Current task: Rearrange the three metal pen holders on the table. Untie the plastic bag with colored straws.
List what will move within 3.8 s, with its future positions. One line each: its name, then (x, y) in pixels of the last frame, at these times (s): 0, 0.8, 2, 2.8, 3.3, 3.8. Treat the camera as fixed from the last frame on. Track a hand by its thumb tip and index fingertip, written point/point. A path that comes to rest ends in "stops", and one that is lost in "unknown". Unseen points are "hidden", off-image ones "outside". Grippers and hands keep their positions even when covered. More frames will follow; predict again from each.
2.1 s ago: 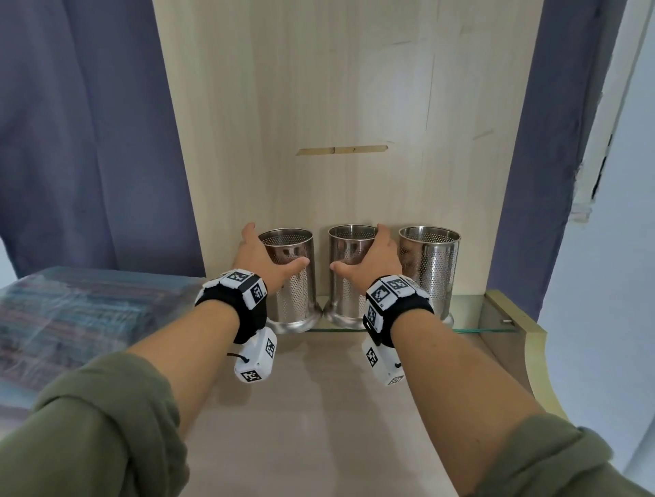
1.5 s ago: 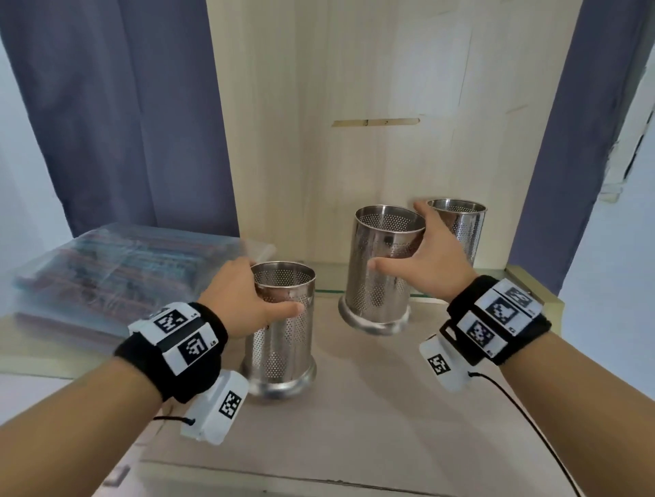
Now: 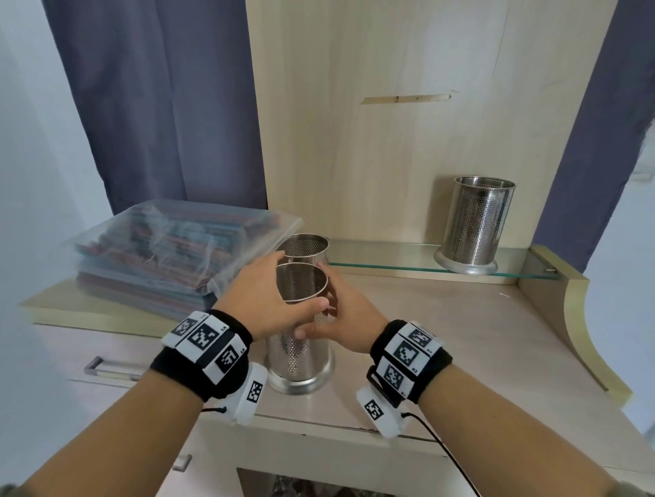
perforated metal pen holder: (476, 225) (472, 225) (507, 305) stops
clear plastic bag of colored straws: (184, 242) (184, 242) (184, 242) (188, 244) (178, 239) (244, 154)
left hand: (327, 302)/(293, 256) (317, 304)/(272, 261) (319, 296)/(252, 241) (240, 254)/(228, 211) (245, 230)/(239, 216) (298, 98)/(286, 101)
right hand: (296, 338)/(304, 267) (455, 210)/(498, 184) (461, 287)/(511, 238) (267, 315)/(301, 257) (269, 317)/(304, 260) (320, 194)/(344, 145)

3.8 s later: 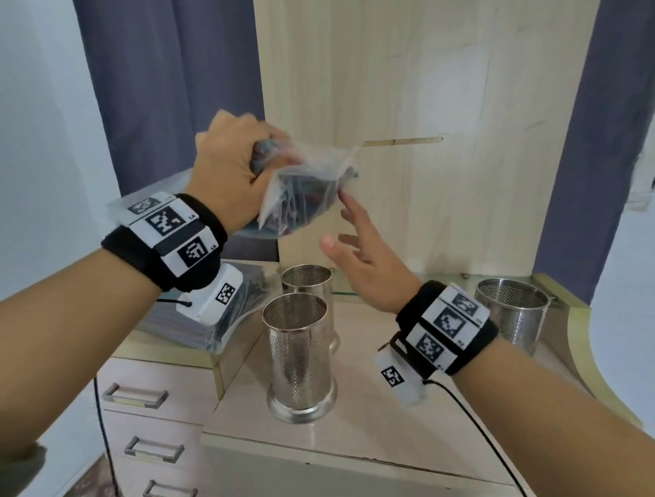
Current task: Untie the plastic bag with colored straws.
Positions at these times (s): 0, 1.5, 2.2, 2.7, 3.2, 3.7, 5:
clear plastic bag of colored straws: (256, 195) (439, 350) (441, 339) (438, 343) (441, 344) stops
left hand: (299, 156)/(290, 155) (430, 226)/(421, 212) (434, 216)/(446, 223) (427, 230)/(433, 230) (432, 231)/(432, 222) (440, 250)/(435, 224) (422, 249)/(426, 245)
right hand: (320, 232)/(342, 188) (439, 207)/(440, 227) (440, 222)/(439, 214) (436, 223)/(433, 227) (434, 217)/(436, 228) (430, 233)/(434, 241) (431, 233)/(429, 244)

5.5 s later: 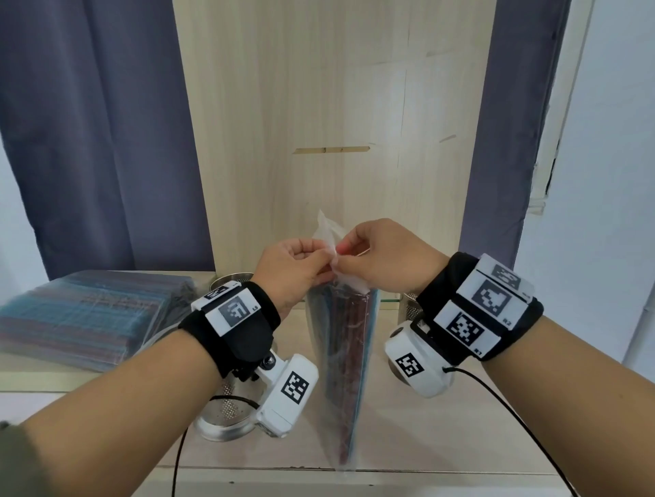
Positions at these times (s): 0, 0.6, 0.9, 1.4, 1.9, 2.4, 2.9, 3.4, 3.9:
left hand: (333, 253)/(332, 250) (332, 253)/(332, 240) (327, 255)/(332, 243) (354, 272)/(338, 285) (338, 260)/(346, 275) (345, 255)/(350, 260) (348, 262)/(350, 274) (343, 244)/(349, 257) (333, 256)/(325, 262)
right hand: (331, 256)/(339, 256) (335, 263)/(343, 268) (339, 258)/(338, 268) (340, 251)/(340, 255) (350, 245)/(350, 252) (355, 247)/(351, 260) (357, 251)/(359, 271) (359, 246)/(352, 256) (359, 258)/(356, 239)

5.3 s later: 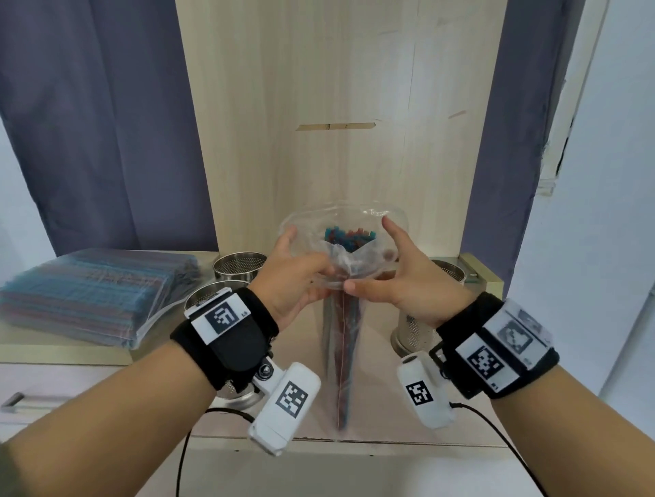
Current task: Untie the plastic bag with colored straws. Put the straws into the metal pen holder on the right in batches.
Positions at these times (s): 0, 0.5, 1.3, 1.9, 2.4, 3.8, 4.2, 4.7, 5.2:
clear plastic bag of colored straws: (343, 323) (342, 329) (346, 330) (337, 321) (343, 324) (341, 325) (337, 326) (338, 328) (338, 340)
bunch of mostly red straws: hidden hidden hidden hidden hidden (364, 265) (360, 264) (356, 260) (380, 239)
bunch of mostly blue straws: hidden hidden hidden hidden hidden (316, 259) (311, 247) (312, 243) (294, 210)
left hand: (331, 271)/(298, 226) (352, 322)/(306, 235) (365, 339)/(322, 272) (362, 345)/(329, 308) (353, 356)/(315, 318) (326, 255)/(318, 253) (325, 238)/(315, 240) (325, 238)/(312, 235) (305, 186)/(303, 180)
right hand: (342, 292)/(382, 219) (352, 305)/(390, 240) (349, 292)/(355, 252) (330, 296)/(341, 273) (343, 290)/(353, 273) (346, 276)/(351, 270) (345, 274)/(347, 271) (340, 269)/(345, 266) (366, 225)/(365, 228)

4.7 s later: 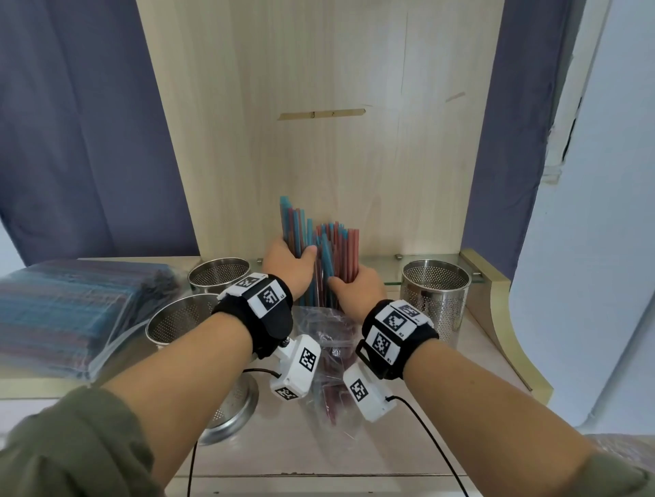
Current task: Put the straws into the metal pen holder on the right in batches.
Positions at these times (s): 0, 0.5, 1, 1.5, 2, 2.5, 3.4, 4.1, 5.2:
perforated metal pen holder: (432, 307) (432, 307) (432, 307) (432, 307) (436, 322) (438, 327) (444, 328) (442, 326) (432, 319)
clear plastic bag of colored straws: (330, 343) (329, 356) (329, 356) (329, 356) (329, 356) (329, 356) (329, 356) (334, 348) (326, 352)
bunch of mostly red straws: (348, 264) (373, 240) (474, 166) (467, 244) (468, 259) stops
bunch of mostly blue straws: (298, 248) (274, 212) (271, 196) (292, 185) (300, 176) (388, 187) (435, 250) stops
left hand: (311, 241)/(298, 238) (286, 184)/(283, 177) (280, 158)/(279, 154) (296, 149)/(294, 145) (297, 139)/(299, 135) (380, 141)/(379, 148) (452, 246)/(441, 235) (357, 262)/(311, 242) (350, 319)/(298, 287)
right hand: (331, 275)/(336, 270) (358, 226)/(357, 228) (473, 128)/(472, 128) (448, 222)/(448, 221) (421, 283)/(431, 262) (417, 313)/(439, 262) (417, 313)/(443, 261) (418, 315)/(445, 264) (336, 284)/(357, 281)

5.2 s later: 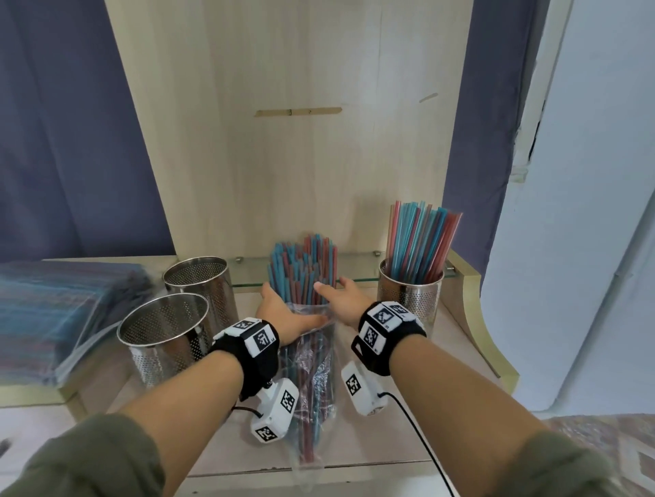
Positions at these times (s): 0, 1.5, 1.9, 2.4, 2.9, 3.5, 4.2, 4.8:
clear plastic bag of colored straws: (305, 348) (306, 340) (308, 340) (309, 338) (316, 338) (325, 356) stops
bunch of red and blue straws: hidden (333, 251) (338, 234) (358, 206) (398, 171) (436, 171) (476, 181) (476, 190)
bunch of mostly blue straws: hidden (280, 278) (277, 278) (277, 276) (274, 274) (270, 242) (254, 166) (269, 150)
left hand: (329, 315)/(277, 284) (295, 282)/(274, 272) (295, 285)/(273, 288) (294, 283)/(273, 289) (287, 268)/(274, 283) (279, 235)/(273, 248) (257, 130)/(252, 135) (266, 100)/(268, 117)
right hand: (314, 280)/(336, 278) (319, 252)/(338, 267) (321, 232)/(323, 240) (342, 186)/(346, 194) (382, 132)/(389, 141) (429, 130)/(432, 138) (483, 133)/(476, 153) (464, 147)/(468, 156)

